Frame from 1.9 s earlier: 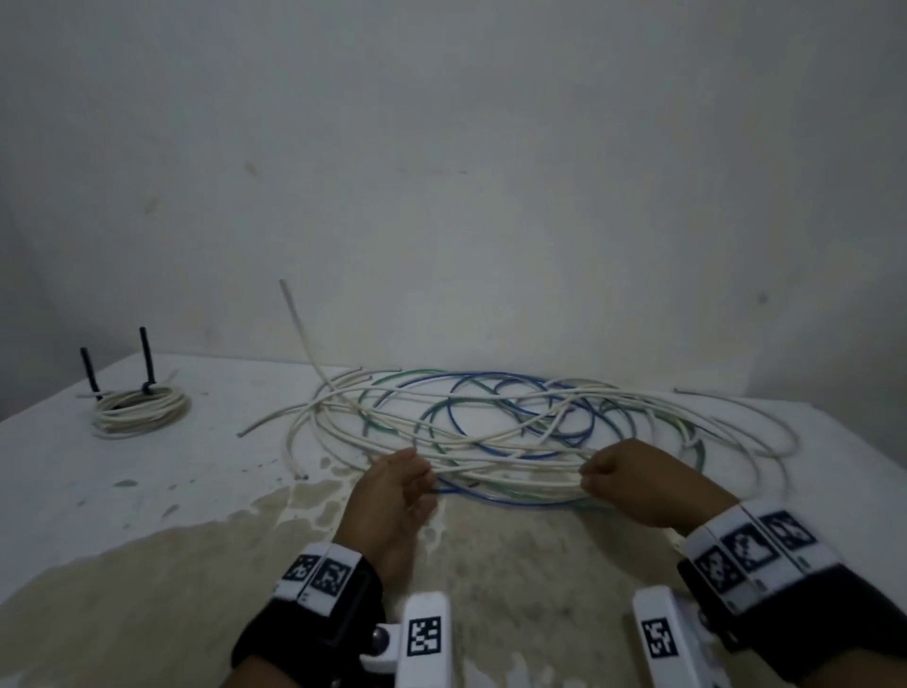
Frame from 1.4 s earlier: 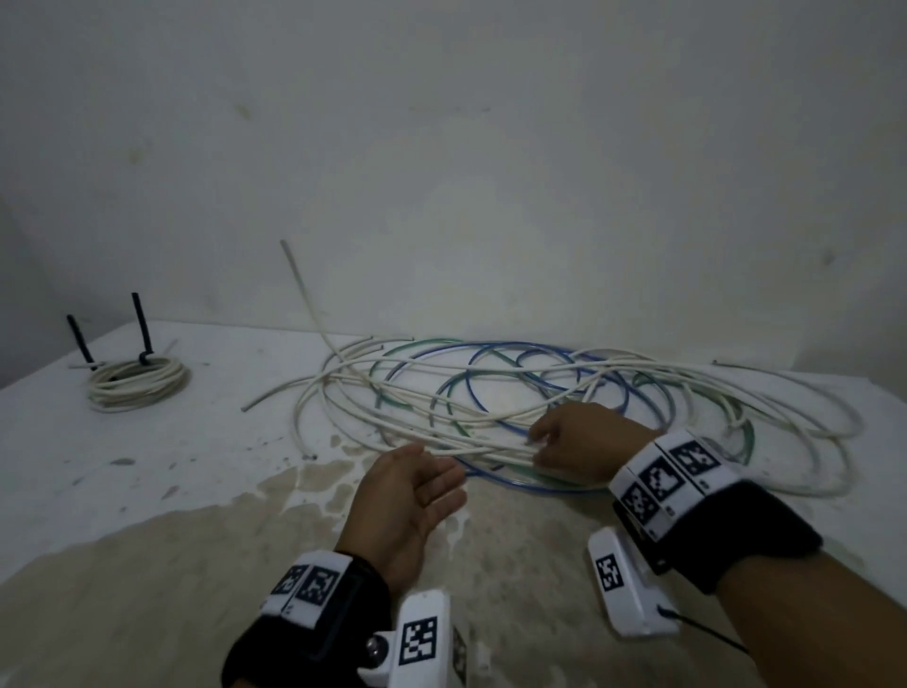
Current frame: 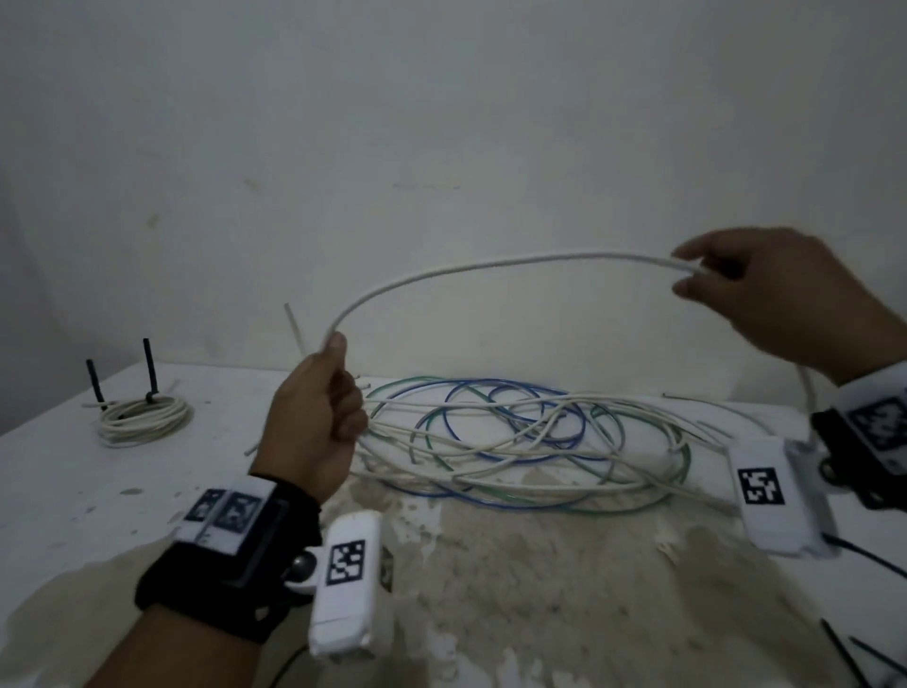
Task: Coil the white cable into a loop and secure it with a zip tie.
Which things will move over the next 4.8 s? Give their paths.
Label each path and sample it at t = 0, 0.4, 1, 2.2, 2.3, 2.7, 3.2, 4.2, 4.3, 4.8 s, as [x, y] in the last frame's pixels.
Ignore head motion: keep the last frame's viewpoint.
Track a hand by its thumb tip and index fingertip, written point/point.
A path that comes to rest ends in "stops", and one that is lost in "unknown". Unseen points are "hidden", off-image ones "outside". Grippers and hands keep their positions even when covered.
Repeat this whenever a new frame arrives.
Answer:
white cable: [524, 260] [525, 292] [584, 597] [291, 456] [282, 489] [304, 441] [295, 487] [367, 433] [377, 429] [352, 378]
left hand: [338, 338]/[325, 376] [310, 339]/[318, 340] [406, 343]/[439, 350] [212, 292]/[246, 286] [245, 335]/[277, 339] [326, 417]/[343, 456] [317, 380]/[358, 410] [340, 358]/[350, 401] [341, 350]/[359, 397] [281, 316]/[292, 359]
right hand: [667, 286]/[667, 267] [741, 324]/[767, 368] [634, 415]/[639, 428] [365, 472]/[365, 464] [350, 483]/[336, 480] [330, 413]/[348, 417] [309, 460]/[363, 527] [409, 362]/[400, 399] [413, 358]/[405, 395] [430, 398]/[433, 432]

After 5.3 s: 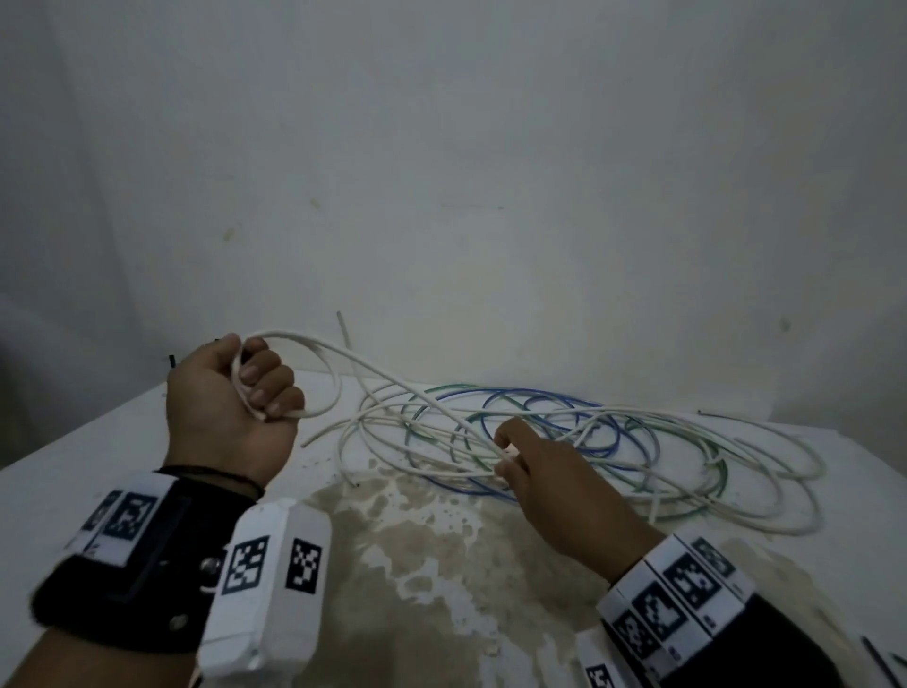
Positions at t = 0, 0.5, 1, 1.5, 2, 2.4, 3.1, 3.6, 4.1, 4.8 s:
white cable: [319, 366] [368, 457] [409, 468] [442, 450] [476, 470] [576, 341] [615, 444] [569, 506] [565, 557] [585, 505]
left hand: [246, 335]/[248, 350] [336, 371]/[356, 390] [432, 427]/[441, 464] [412, 372]/[436, 406] [468, 383]/[470, 415] [547, 453]/[560, 537] [504, 423]/[518, 425] [523, 451]/[544, 452] [534, 463]/[555, 458] [470, 454]/[484, 456]
right hand: [496, 456]/[494, 453] [449, 526]/[471, 525] [424, 424]/[415, 427] [450, 385]/[440, 417] [457, 384]/[434, 395] [607, 276]/[592, 314] [680, 414]/[665, 441] [605, 470]/[603, 497] [589, 482]/[583, 519] [641, 468]/[638, 487]

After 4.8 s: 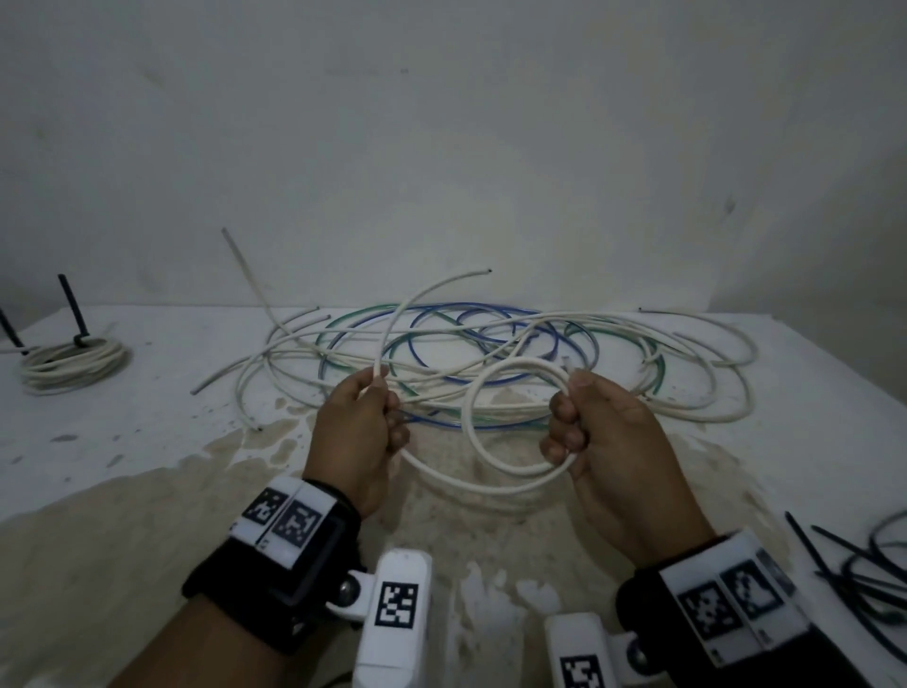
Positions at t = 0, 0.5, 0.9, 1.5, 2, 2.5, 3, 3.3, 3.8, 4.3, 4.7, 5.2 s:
white cable: [510, 423] [497, 487] [503, 463] [499, 473] [509, 480] [519, 518] [507, 490] [497, 476] [488, 448] [496, 483] [512, 463] [603, 475]
left hand: [381, 380]/[396, 381] [481, 384]/[495, 388] [447, 374]/[466, 375] [434, 379]/[465, 372] [453, 394]/[480, 391] [501, 417]/[530, 440] [483, 405]/[514, 404] [475, 398]/[489, 401] [431, 380]/[458, 379] [473, 397]/[488, 432] [461, 388]/[491, 403] [550, 406]/[576, 434]
right hand: [571, 375]/[566, 397] [505, 418]/[507, 458] [529, 397]/[531, 416] [515, 414]/[513, 439] [522, 411]/[518, 445] [505, 431]/[519, 451] [521, 409]/[520, 407] [548, 404]/[537, 422] [506, 401]/[484, 423] [505, 420]/[487, 412] [534, 393]/[511, 396] [638, 408]/[608, 409]

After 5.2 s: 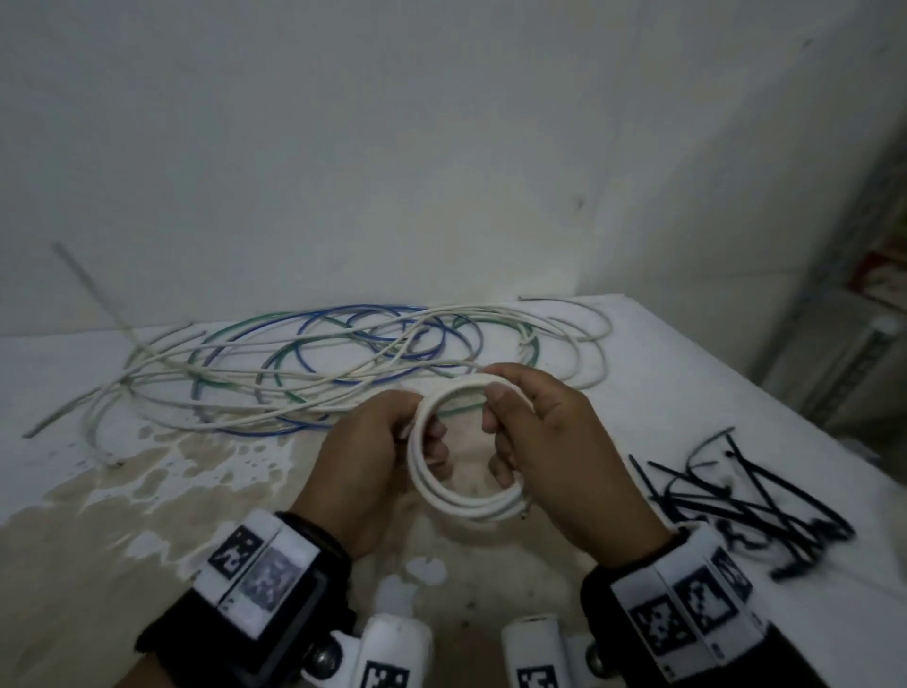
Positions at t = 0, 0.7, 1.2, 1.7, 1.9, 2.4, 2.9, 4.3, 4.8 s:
white cable: [468, 447] [555, 521] [547, 540] [499, 493] [492, 492] [419, 436] [398, 419] [403, 465] [401, 462]
black zip tie: hidden hidden hidden hidden [659, 496] [487, 354] [388, 383] [367, 384] [409, 410]
left hand: [421, 393]/[443, 415] [533, 439]/[557, 452] [522, 435]/[552, 461] [463, 426]/[453, 449] [456, 429]/[453, 446] [372, 392]/[386, 379] [361, 388]/[384, 376] [383, 382]/[388, 370] [386, 383]/[387, 360]
right hand: [491, 383]/[465, 388] [554, 437]/[560, 451] [535, 431]/[544, 458] [651, 494]/[707, 486] [676, 498]/[700, 498] [543, 384]/[584, 423] [413, 413]/[407, 436] [397, 402]/[394, 389] [424, 375]/[421, 353]

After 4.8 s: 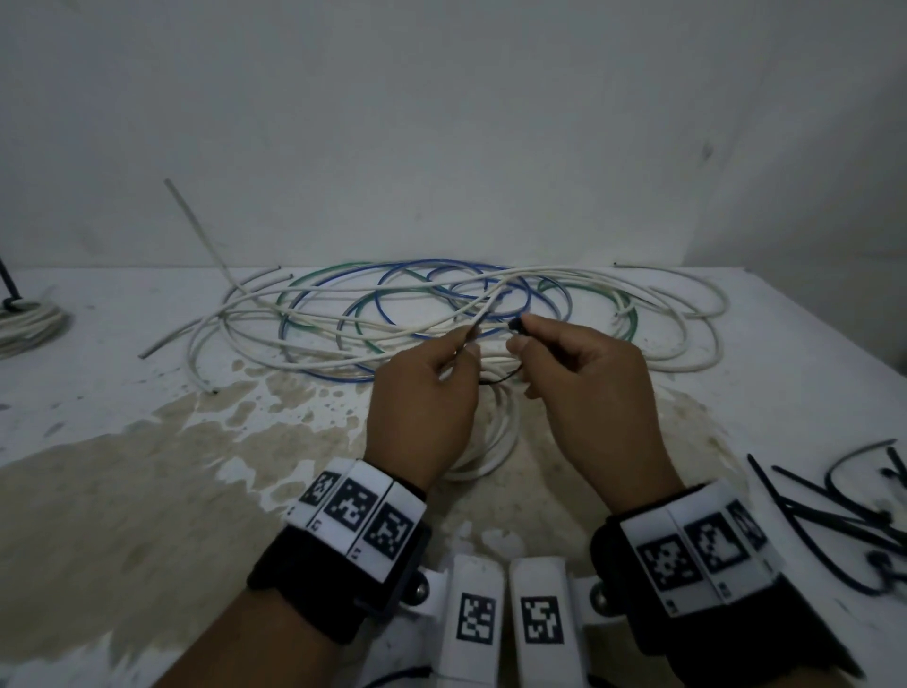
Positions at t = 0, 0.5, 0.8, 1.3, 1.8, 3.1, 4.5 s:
white cable: [482, 426] [489, 430] [487, 432] [499, 431] [510, 438] [510, 450] [512, 462]
black zip tie: [496, 372] [507, 359] [505, 361] [514, 361] [524, 364] stops
left hand: [473, 339]/[475, 315] [483, 347]/[497, 334] [489, 348]/[502, 336] [501, 354]/[515, 336] [513, 353]/[528, 377] [510, 365]/[521, 356] [513, 387]/[512, 388]
right hand: [517, 334]/[515, 309] [518, 332]/[510, 310] [511, 334]/[507, 313] [519, 332]/[522, 335] [516, 336]/[523, 350] [516, 339]/[517, 343] [522, 371]/[515, 368]

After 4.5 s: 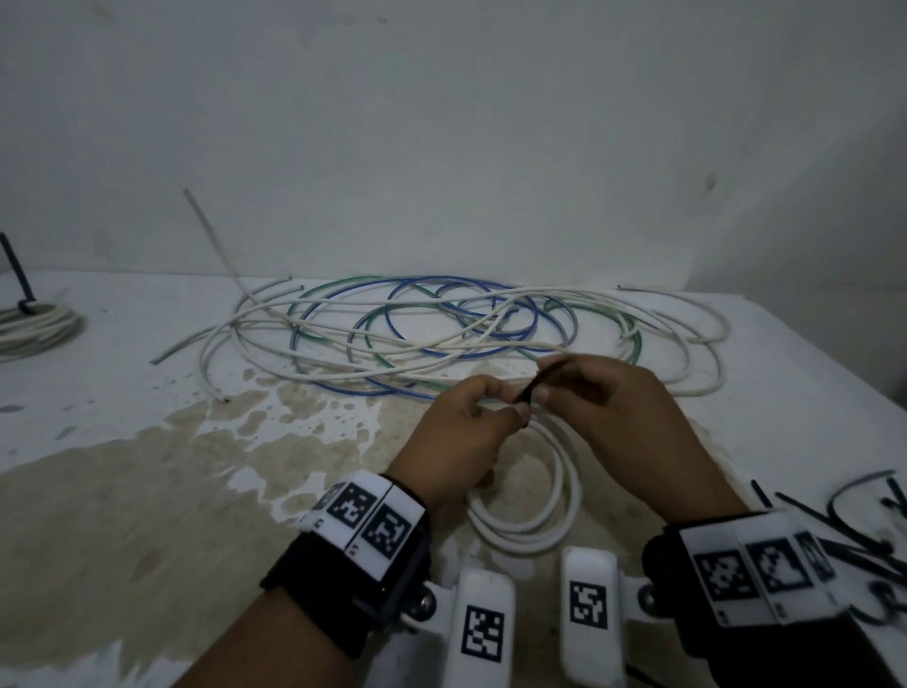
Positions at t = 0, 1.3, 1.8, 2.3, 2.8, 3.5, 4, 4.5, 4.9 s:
white cable: [523, 479] [369, 390] [301, 377] [117, 336] outside [8, 315] stops
black zip tie: [539, 379] [430, 309] [357, 291] [178, 262] [59, 237] [53, 257] [64, 262] stops
left hand: [525, 405]/[524, 406] [279, 348]/[311, 361] [227, 362]/[245, 369] outside outside outside outside outside [233, 344]/[244, 332]
right hand: [535, 389]/[529, 387] [397, 360]/[386, 338] [310, 361]/[293, 373] [119, 331]/[115, 326] [8, 295]/outside [43, 307]/[32, 319] [52, 290]/[61, 318] [208, 345]/[203, 366] [461, 319]/[490, 337]

